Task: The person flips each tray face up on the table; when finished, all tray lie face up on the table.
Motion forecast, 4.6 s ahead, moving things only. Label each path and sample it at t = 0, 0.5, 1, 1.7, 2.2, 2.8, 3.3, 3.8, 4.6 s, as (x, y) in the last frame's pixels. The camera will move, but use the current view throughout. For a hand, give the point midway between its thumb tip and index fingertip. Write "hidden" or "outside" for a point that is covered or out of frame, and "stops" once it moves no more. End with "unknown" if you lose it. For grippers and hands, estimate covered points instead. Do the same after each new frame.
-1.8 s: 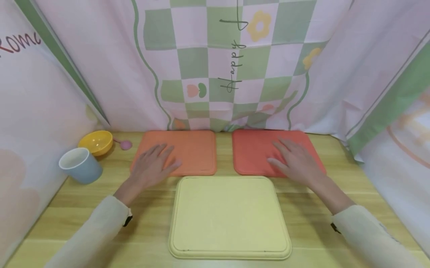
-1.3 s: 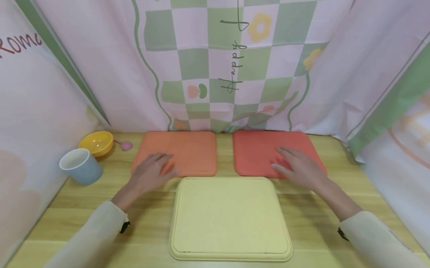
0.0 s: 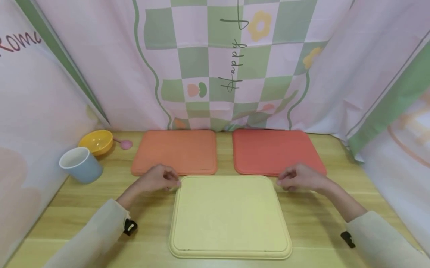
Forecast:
yellow tray: (230, 214) (230, 214) (230, 214) (229, 213) (229, 212) (227, 204) (225, 191) (223, 180) (228, 168)
left hand: (189, 182) (190, 184) (191, 185) (190, 185) (189, 183) (187, 177) (187, 162) (184, 150) (188, 136)
right hand: (286, 182) (284, 185) (282, 182) (278, 179) (278, 177) (277, 171) (279, 159) (278, 151) (282, 138)

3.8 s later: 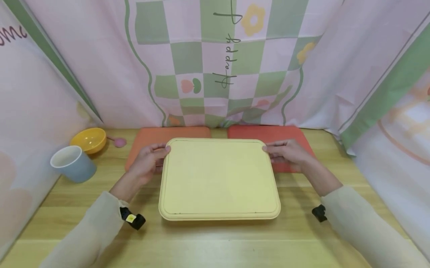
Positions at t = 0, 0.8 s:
yellow tray: (218, 177) (223, 164)
left hand: (179, 147) (182, 134)
right hand: (273, 147) (276, 134)

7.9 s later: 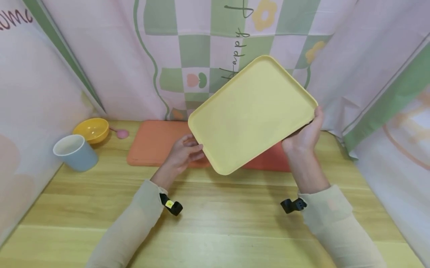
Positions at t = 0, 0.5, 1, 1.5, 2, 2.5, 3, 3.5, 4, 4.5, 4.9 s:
yellow tray: (251, 115) (245, 121) (239, 124) (237, 138) (230, 151) (226, 162) (223, 170) (220, 178) (220, 183) (222, 189) (222, 194)
left hand: (211, 140) (204, 139) (194, 133) (191, 133) (188, 139) (187, 143) (187, 150) (184, 156) (183, 158) (184, 163) (183, 167)
right hand: (318, 100) (310, 99) (298, 103) (292, 110) (286, 130) (280, 145) (276, 154) (274, 159) (272, 160) (274, 165) (275, 169)

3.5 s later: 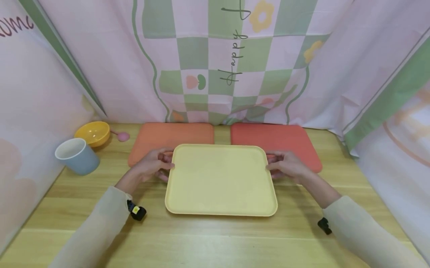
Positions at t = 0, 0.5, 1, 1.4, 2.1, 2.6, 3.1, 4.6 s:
yellow tray: (220, 179) (220, 184) (222, 190) (222, 195) (221, 205) stops
left hand: (185, 158) (183, 159) (184, 164) (183, 168) (181, 177) (181, 174) (185, 161) (219, 142)
right hand: (274, 160) (272, 160) (274, 166) (275, 170) (275, 177) (275, 177) (275, 166) (295, 138)

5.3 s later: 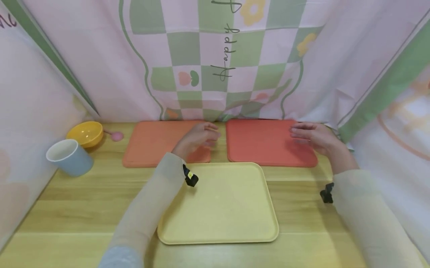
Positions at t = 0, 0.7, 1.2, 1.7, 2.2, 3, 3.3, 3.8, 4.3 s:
red tray: (269, 142) (269, 142) (269, 142) (269, 142) (269, 142) (271, 141) (272, 138) (271, 134) (273, 131)
left hand: (229, 132) (232, 132) (236, 133) (237, 134) (237, 134) (237, 137) (236, 135) (238, 134) (237, 127)
right hand: (302, 129) (306, 129) (311, 131) (315, 134) (311, 136) (313, 131) (313, 124) (317, 118) (318, 115)

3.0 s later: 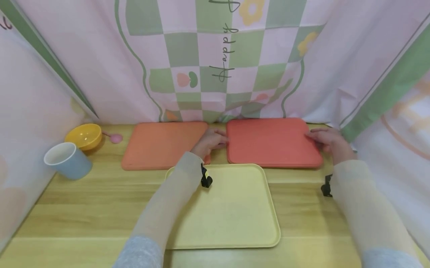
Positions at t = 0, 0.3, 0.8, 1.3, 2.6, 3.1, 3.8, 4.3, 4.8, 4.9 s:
red tray: (271, 142) (273, 139) (272, 135) (273, 133) (269, 125) (267, 125) (270, 126) (274, 126) (254, 109) (256, 108)
left hand: (237, 138) (236, 136) (238, 135) (237, 128) (235, 117) (236, 115) (239, 114) (244, 111) (257, 95) (259, 93)
right hand: (314, 132) (315, 125) (319, 119) (319, 116) (317, 108) (279, 118) (247, 133) (246, 136) (268, 119) (271, 118)

